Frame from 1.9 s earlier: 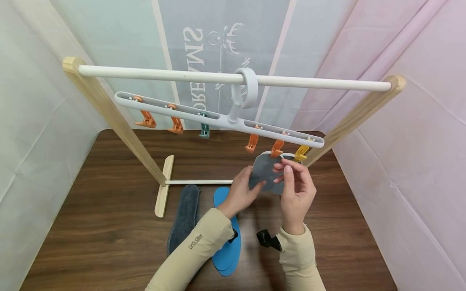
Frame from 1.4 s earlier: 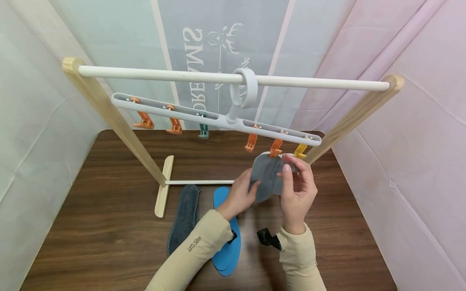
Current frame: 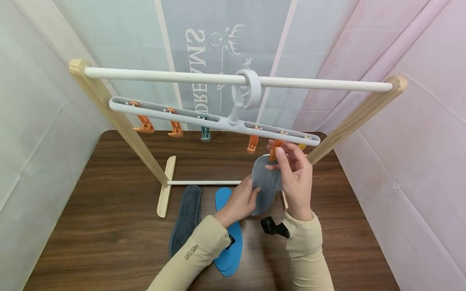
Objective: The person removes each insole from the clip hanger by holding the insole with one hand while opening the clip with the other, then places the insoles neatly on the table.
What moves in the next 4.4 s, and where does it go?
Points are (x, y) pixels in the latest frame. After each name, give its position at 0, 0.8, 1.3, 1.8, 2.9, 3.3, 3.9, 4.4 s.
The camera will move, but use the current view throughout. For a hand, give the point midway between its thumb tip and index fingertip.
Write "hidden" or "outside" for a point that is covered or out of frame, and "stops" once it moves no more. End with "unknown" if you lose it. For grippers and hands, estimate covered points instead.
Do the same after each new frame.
light gray insole: (265, 184) (262, 191) (258, 203) (258, 221) (259, 232) (260, 230) (262, 237) (262, 237)
left hand: (263, 182) (260, 191) (258, 201) (260, 215) (262, 227) (257, 223) (260, 217) (266, 202)
right hand: (281, 146) (282, 142) (281, 142) (282, 146) (284, 148) (285, 147) (287, 149) (291, 157)

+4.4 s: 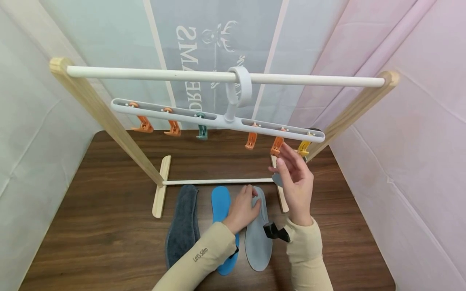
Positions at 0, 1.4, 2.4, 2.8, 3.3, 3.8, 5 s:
light gray insole: (279, 177) (285, 172) (284, 183) (280, 190) (266, 197) (261, 205) (260, 225)
left hand: (262, 199) (280, 173) (279, 180) (276, 189) (263, 194) (257, 201) (256, 219)
right hand: (286, 153) (316, 151) (305, 147) (304, 147) (304, 147) (308, 145) (315, 145)

